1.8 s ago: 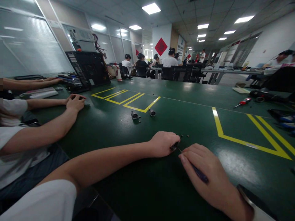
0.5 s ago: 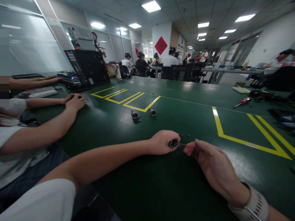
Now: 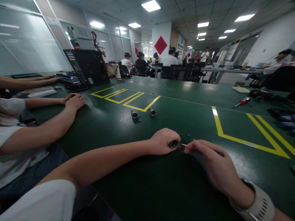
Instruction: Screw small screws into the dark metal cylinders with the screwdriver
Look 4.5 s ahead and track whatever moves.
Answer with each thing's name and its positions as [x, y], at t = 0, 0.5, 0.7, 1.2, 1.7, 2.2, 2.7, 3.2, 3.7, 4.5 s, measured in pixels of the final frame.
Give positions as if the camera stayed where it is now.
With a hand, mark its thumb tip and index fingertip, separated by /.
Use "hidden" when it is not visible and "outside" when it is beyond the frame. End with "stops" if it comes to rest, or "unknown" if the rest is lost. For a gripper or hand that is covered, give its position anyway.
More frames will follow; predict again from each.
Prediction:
purple-handled screwdriver: [195, 148] [195, 148] [193, 150] [194, 146] [196, 144] [201, 141] [201, 143] [205, 141] [205, 136] [181, 122]
dark metal cylinder: [173, 144] [173, 142] [173, 143] [172, 140] [172, 137] [173, 136] [175, 140] [176, 139] [178, 136] [178, 132]
left hand: [180, 148]/[177, 146] [180, 147]/[177, 145] [180, 147]/[177, 145] [181, 145]/[176, 143] [182, 145]/[175, 139] [180, 142]/[177, 135] [180, 144]/[183, 137] [181, 142]/[182, 139] [183, 145]/[183, 133] [170, 123]/[171, 122]
right hand: [193, 142]/[187, 149] [193, 141]/[187, 148] [191, 143]/[185, 150] [194, 138]/[189, 143] [198, 136]/[194, 140] [194, 137]/[192, 138] [193, 138]/[192, 139] [199, 136]/[197, 137] [195, 133]/[191, 134] [177, 132]/[176, 129]

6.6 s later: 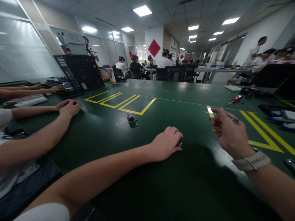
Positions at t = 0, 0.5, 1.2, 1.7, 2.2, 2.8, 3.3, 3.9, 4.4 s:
purple-handled screwdriver: [224, 117] [202, 148] [200, 150] [196, 150] [195, 148] [195, 150] [197, 156] [197, 151] [194, 150]
dark metal cylinder: [178, 142] [172, 138] [175, 145] [173, 139] [173, 138] [174, 141] stops
left hand: [182, 151]/[183, 139] [181, 144]/[177, 140] [182, 148]/[179, 145] [180, 142]/[176, 140] [179, 140]/[175, 139] [181, 144]/[177, 142] [179, 143]/[176, 142] [181, 142]/[176, 141] [182, 145]/[177, 143]
right hand: [220, 109]/[212, 112] [194, 144]/[192, 145] [195, 147]/[193, 150] [190, 148]/[188, 149] [192, 143]/[190, 145] [192, 147]/[190, 149] [190, 154]/[187, 156] [193, 150]/[191, 150] [194, 147]/[191, 147]

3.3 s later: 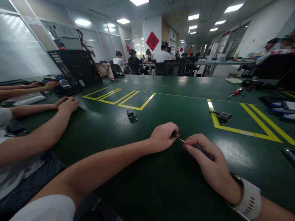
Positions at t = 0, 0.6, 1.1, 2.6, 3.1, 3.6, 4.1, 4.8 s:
purple-handled screwdriver: [195, 147] [196, 142] [193, 142] stops
right hand: [189, 146]/[186, 148] [192, 142]/[190, 142] [192, 139]/[190, 139] [193, 137]/[192, 138] [192, 139]/[191, 138] [193, 137]/[192, 139] [196, 135]/[195, 136] [193, 138]/[191, 138]

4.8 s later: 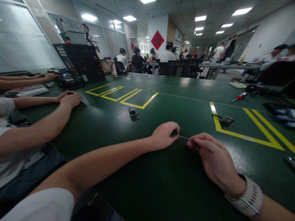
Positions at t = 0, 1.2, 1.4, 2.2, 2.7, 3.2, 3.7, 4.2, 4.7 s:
purple-handled screwdriver: [196, 142] [199, 140] [200, 140] [201, 136] [207, 146] [205, 149] [201, 157] [203, 146] [194, 155]
dark metal cylinder: [174, 133] [174, 132] [173, 131] [174, 127] [173, 132] [175, 135] stops
left hand: [179, 137]/[177, 135] [173, 134]/[175, 134] [174, 134]/[175, 133] [181, 132]/[178, 128] [178, 134]/[175, 133] [179, 136]/[176, 135] stops
right hand: [195, 139]/[193, 139] [198, 138]/[198, 138] [199, 137]/[198, 138] [202, 132]/[198, 131] [200, 138]/[194, 140] [196, 140]/[190, 145] [191, 150]/[187, 157] [195, 139]/[191, 145] [186, 150]/[184, 157]

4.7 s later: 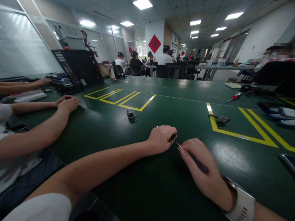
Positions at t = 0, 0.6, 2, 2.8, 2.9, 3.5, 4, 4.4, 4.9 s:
purple-handled screwdriver: [190, 155] [193, 143] [192, 143] [191, 144] [191, 143] [192, 144] [195, 147] [191, 142] [197, 141]
right hand: [182, 151]/[180, 157] [192, 138]/[186, 143] [191, 137]/[187, 144] [192, 138]/[188, 143] [192, 137]/[187, 142] [191, 138]/[187, 143] [186, 142]/[184, 146] [191, 136]/[187, 140] [197, 134]/[195, 138]

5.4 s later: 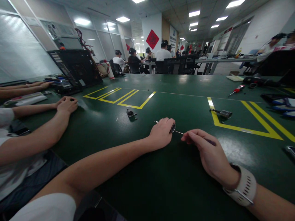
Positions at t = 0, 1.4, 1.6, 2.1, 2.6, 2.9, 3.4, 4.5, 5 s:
purple-handled screwdriver: [195, 138] [195, 140] [196, 140] [198, 133] [191, 129] [192, 127] [196, 136] [182, 133] [178, 118]
dark metal cylinder: [172, 128] [173, 130] [173, 130] [168, 123] [167, 121] [163, 117] [166, 125] [153, 108] [156, 114]
left hand: [170, 131]/[174, 127] [171, 130]/[174, 130] [170, 131]/[174, 129] [168, 126]/[170, 122] [169, 125]/[170, 121] [167, 121]/[167, 116] [172, 126]/[169, 124] [162, 110]/[158, 109] [160, 117]/[158, 112]
right hand: [189, 132]/[184, 136] [185, 134]/[180, 139] [187, 134]/[183, 139] [190, 130]/[187, 130] [184, 128]/[183, 125] [184, 125]/[182, 123] [189, 132]/[184, 131] [176, 133]/[174, 130] [170, 118]/[167, 118]

